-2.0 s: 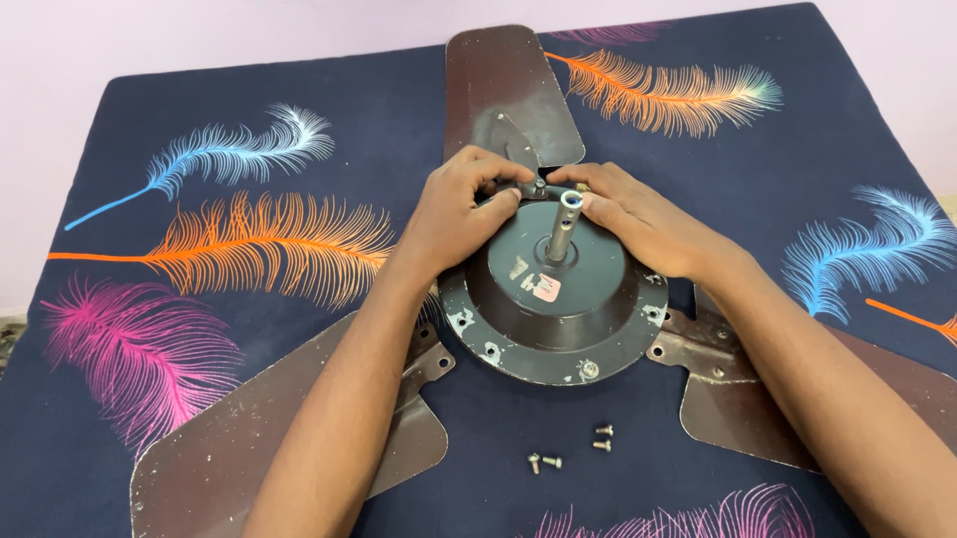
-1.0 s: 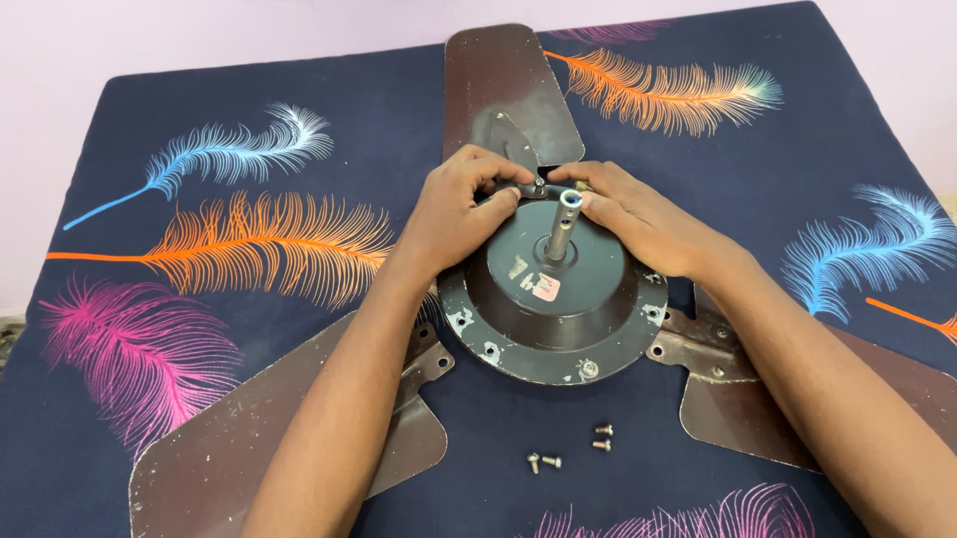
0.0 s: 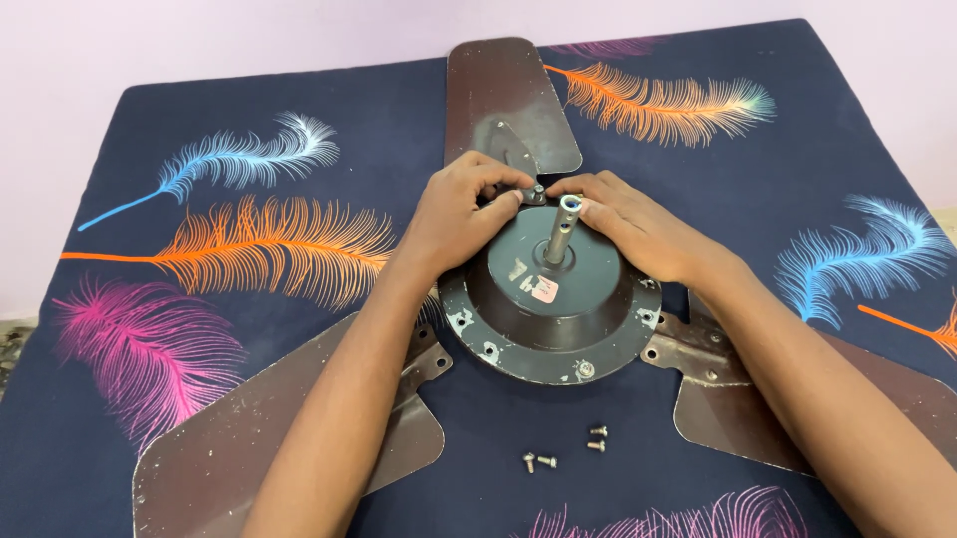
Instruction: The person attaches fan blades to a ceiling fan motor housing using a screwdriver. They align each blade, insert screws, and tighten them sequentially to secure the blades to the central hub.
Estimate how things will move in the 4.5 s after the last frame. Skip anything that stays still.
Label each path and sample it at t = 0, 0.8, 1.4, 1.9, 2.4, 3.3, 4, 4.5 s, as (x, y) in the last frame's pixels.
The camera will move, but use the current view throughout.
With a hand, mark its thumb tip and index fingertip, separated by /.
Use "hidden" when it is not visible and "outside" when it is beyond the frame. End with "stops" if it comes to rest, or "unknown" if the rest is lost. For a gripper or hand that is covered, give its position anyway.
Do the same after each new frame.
small silver screw: (538, 190) (538, 187) (539, 189) (539, 189) (537, 190) (538, 188) (523, 159) hidden
left hand: (515, 198)/(525, 180) (533, 196)/(535, 178) (532, 190)/(534, 177) (534, 192)/(532, 177) (530, 189)/(527, 180) (537, 196)/(529, 179) (528, 157)/(520, 147) (573, 450)/(570, 437)

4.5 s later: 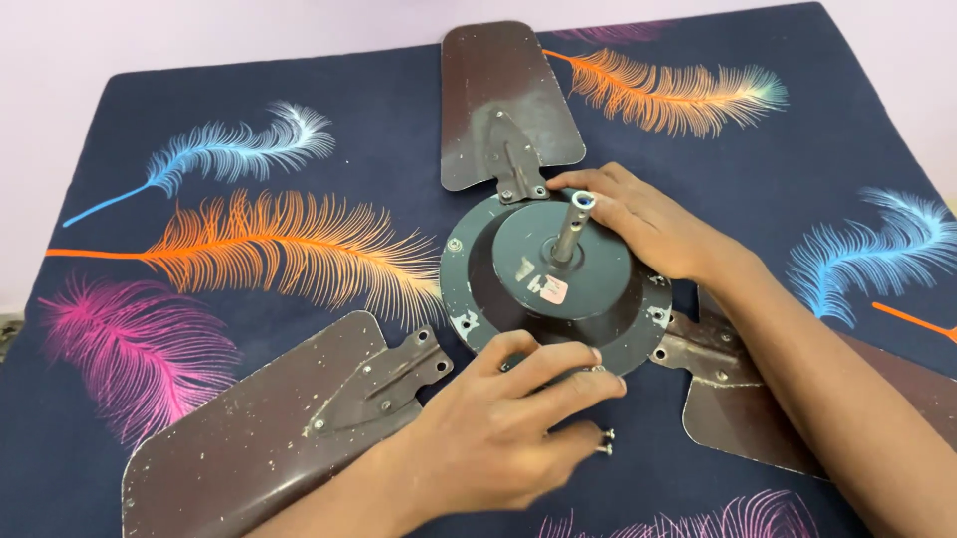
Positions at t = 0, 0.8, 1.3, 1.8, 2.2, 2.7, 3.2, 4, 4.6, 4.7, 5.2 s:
yellow-handled screwdriver: hidden hidden hidden (531, 115) (525, 116) (526, 116) (513, 121) (515, 123) (518, 123) (521, 118) (570, 145)
left hand: (580, 451)/(578, 438) (562, 415)/(566, 395) (471, 169)/(474, 152) (490, 195)/(499, 173) (486, 194)/(500, 172) (489, 197)/(500, 172) (489, 201)/(500, 175) (489, 200)/(496, 175) stops
right hand: (594, 201)/(558, 183) (592, 200)/(557, 183) (596, 184)/(573, 146) (525, 85)/(530, 48) (516, 88)/(525, 47) (505, 108)/(525, 57) (493, 116)/(499, 65) (496, 128)/(504, 63) (502, 131)/(506, 59) (517, 115)/(509, 45) (556, 191)/(530, 175)

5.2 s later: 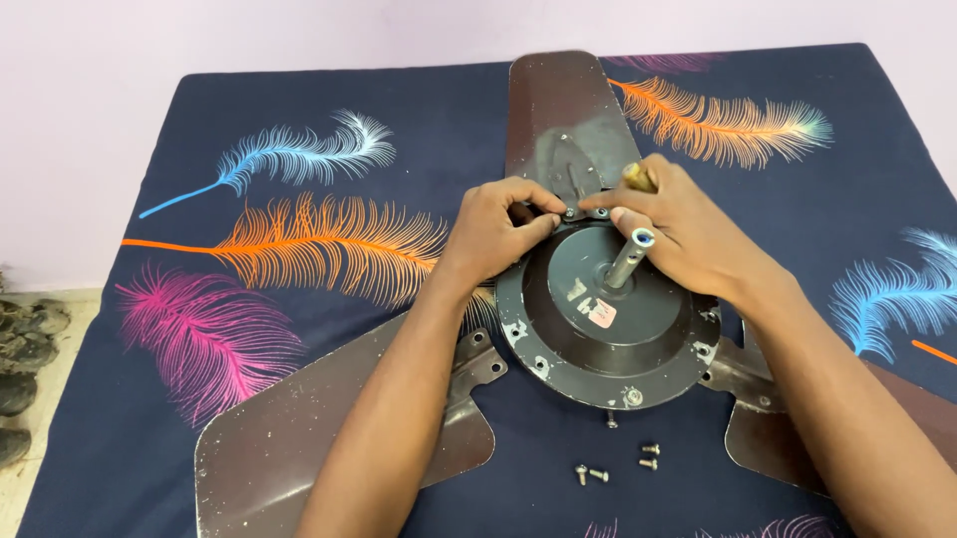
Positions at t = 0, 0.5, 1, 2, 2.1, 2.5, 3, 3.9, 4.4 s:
right hand: (622, 221)/(593, 204) (620, 214)/(601, 168) (616, 209)/(594, 201) (621, 211)/(587, 206) stops

